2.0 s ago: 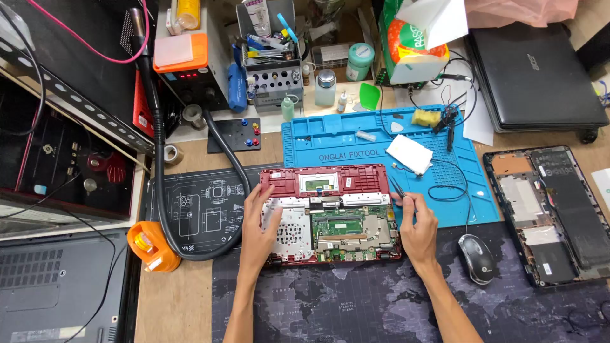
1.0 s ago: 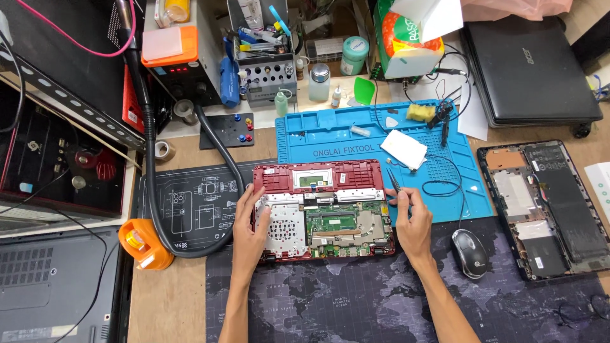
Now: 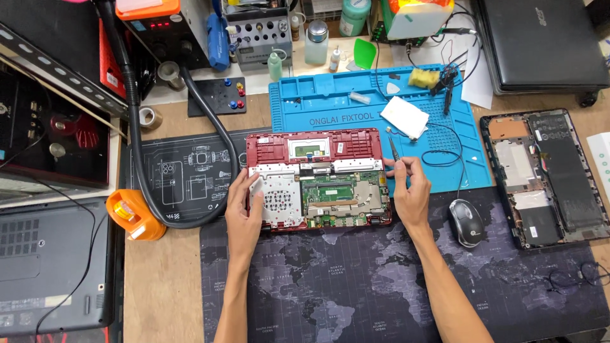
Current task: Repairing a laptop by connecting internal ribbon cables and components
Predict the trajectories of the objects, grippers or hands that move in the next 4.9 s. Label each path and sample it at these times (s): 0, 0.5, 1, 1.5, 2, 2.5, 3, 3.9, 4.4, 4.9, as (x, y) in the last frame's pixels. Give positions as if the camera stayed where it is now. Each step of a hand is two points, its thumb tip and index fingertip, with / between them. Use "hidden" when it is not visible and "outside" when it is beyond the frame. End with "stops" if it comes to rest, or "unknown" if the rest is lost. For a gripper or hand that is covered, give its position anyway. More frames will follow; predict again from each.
red open laptop chassis: (318, 179) (320, 168) (320, 169) (317, 170) (317, 170) (309, 181) (323, 196) (333, 188) (329, 183) (329, 183)
metal tweezers: (396, 154) (398, 151) (400, 149) (395, 146) (350, 118) (342, 123) (371, 154) (324, 252) (323, 240) (329, 222)
left hand: (261, 193)/(259, 174) (259, 168)/(255, 151) (271, 191)/(276, 180) (320, 232)/(324, 219) (319, 230)/(321, 216) (304, 225)/(304, 227) (305, 237)/(297, 229) (305, 142)/(326, 137) (304, 139)/(325, 130) (284, 140)/(288, 118)
right hand: (400, 161)/(392, 168) (401, 161)/(394, 166) (405, 160)/(396, 166) (399, 161)/(394, 162) (353, 120)/(366, 134) (345, 125)/(360, 138) (381, 157)/(379, 178) (332, 254)/(321, 271) (328, 239)/(312, 242) (335, 224)/(315, 234)

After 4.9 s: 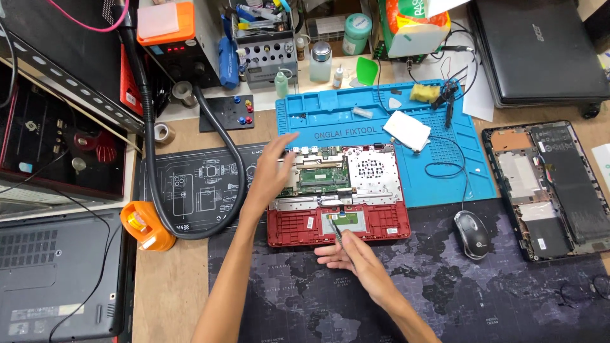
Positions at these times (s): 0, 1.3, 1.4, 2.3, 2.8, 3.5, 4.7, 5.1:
metal tweezers: (337, 233) (414, 144) (404, 148) (414, 151) (411, 151) (409, 151) (333, 114) (295, 71)
left hand: (293, 154)/(297, 133) (274, 186)/(274, 164) (272, 186)/(273, 164) (268, 186)/(268, 163) (271, 185)/(272, 165) (272, 185)/(273, 166) (275, 167)/(278, 148) (274, 168)/(278, 150)
right hand: (343, 235)/(323, 246) (418, 148)/(424, 143) (410, 151)/(418, 147) (420, 155)/(425, 150) (419, 154)/(423, 150) (419, 155)/(423, 150) (338, 111)/(343, 104) (281, 61)/(278, 58)

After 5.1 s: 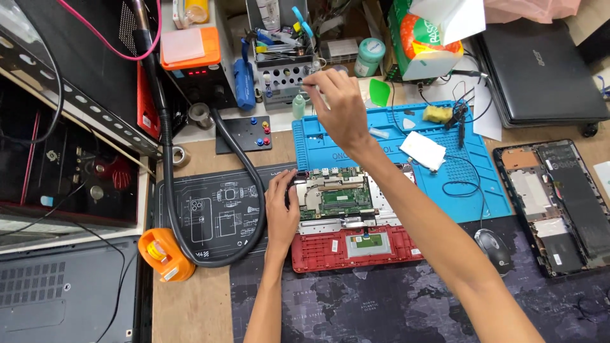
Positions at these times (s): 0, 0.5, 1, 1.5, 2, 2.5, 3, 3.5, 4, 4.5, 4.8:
metal tweezers: (320, 95) (304, 87) (304, 90) hidden hidden hidden hidden hidden hidden hidden hidden
left hand: (293, 189)/(296, 171) (293, 188)/(296, 171) (292, 187)/(296, 171) (290, 187)/(294, 171) (290, 191)/(294, 169) (295, 212)/(295, 190) (296, 222)/(297, 201) (297, 223)/(299, 202) (308, 227)/(305, 213) (361, 234)/(347, 202) (361, 235)/(347, 203)
right hand: (306, 86)/(304, 83) (291, 80)/(293, 80) (294, 85)/(294, 83) (300, 99)/(306, 74) (364, 224)/(367, 202) (363, 223)/(368, 197) (363, 226)/(371, 201) (362, 225)/(370, 208) (368, 223)/(369, 208) (426, 178)/(421, 173) (446, 135)/(470, 128)

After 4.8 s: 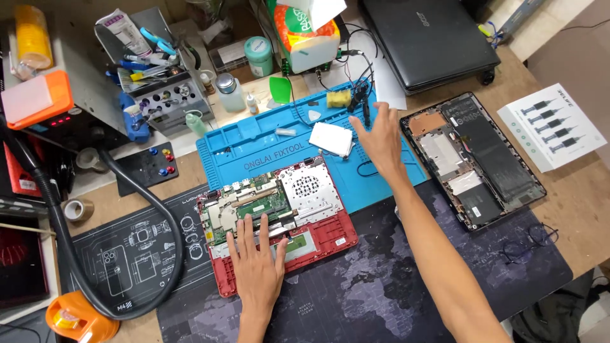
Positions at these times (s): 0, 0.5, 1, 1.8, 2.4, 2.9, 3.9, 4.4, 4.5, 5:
black wired laptop speaker: (356, 101) (371, 90) (366, 128) (238, 243) (240, 239) (225, 245) (225, 246) (217, 239) (216, 243) (208, 273)
black wired laptop speaker: (366, 111) (374, 99) (366, 153) (283, 249) (305, 245) (311, 239) (323, 205) (316, 207) (315, 209) (327, 207)
left hand: (287, 242)/(264, 215) (285, 241)/(264, 216) (282, 241)/(265, 218) (247, 246)/(247, 245) (257, 247)/(247, 241) (239, 251)/(231, 240) (233, 252)/(230, 255) (225, 246)/(221, 243) (223, 248)/(220, 249) (216, 272)/(212, 275)
right hand: (351, 119)/(374, 106) (373, 102)/(372, 108) (367, 144)/(365, 145) (281, 255)/(279, 236) (300, 248)/(301, 232) (311, 244)/(309, 228) (325, 215)/(329, 209) (321, 219)/(324, 212) (319, 220)/(322, 210) (330, 211)/(335, 194)

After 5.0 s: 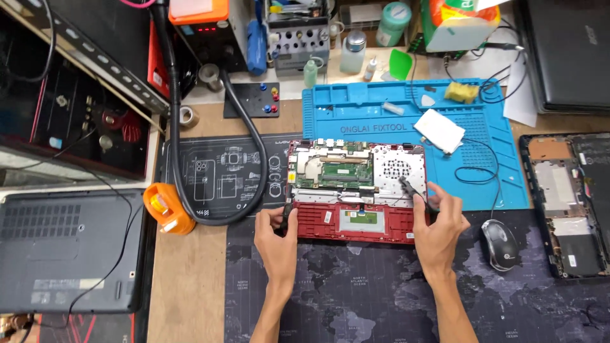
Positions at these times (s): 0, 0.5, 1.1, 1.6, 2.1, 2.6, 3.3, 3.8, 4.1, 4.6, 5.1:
left hand: (292, 213)/(286, 215) (294, 211)/(287, 216) (295, 213)/(288, 217) (296, 213)/(288, 213) (286, 217)/(286, 200) (285, 218)/(289, 200) (285, 219)/(291, 201) (285, 218)/(290, 200) (286, 219)/(290, 200) (287, 204)/(289, 188) (292, 157)/(297, 144)
right hand: (417, 199)/(428, 185) (412, 203)/(415, 198) (340, 241)/(338, 235) (312, 230)/(309, 223) (306, 229)/(302, 210) (301, 235)/(297, 210) (301, 231)/(294, 210) (300, 231)/(295, 210) (298, 239)/(298, 210) (298, 234)/(304, 210) (321, 101)/(323, 101)

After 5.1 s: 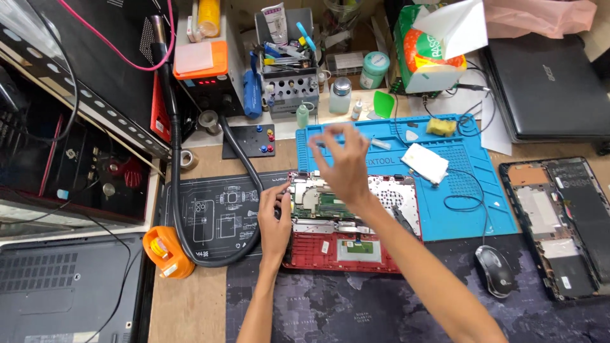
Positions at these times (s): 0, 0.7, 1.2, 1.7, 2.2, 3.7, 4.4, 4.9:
metal tweezers: hidden hidden (336, 111) (340, 207) (335, 214) (325, 235) stops
left hand: (287, 195)/(291, 183) (286, 195)/(290, 184) (287, 195)/(291, 185) (287, 204)/(292, 192) (299, 241)/(297, 220) (297, 247)/(296, 232) stops
right hand: (312, 143)/(314, 142) (300, 91)/(303, 92) (347, 98)/(341, 97) (339, 213)/(335, 182) (338, 219)/(328, 212) (316, 240)/(311, 232) stops

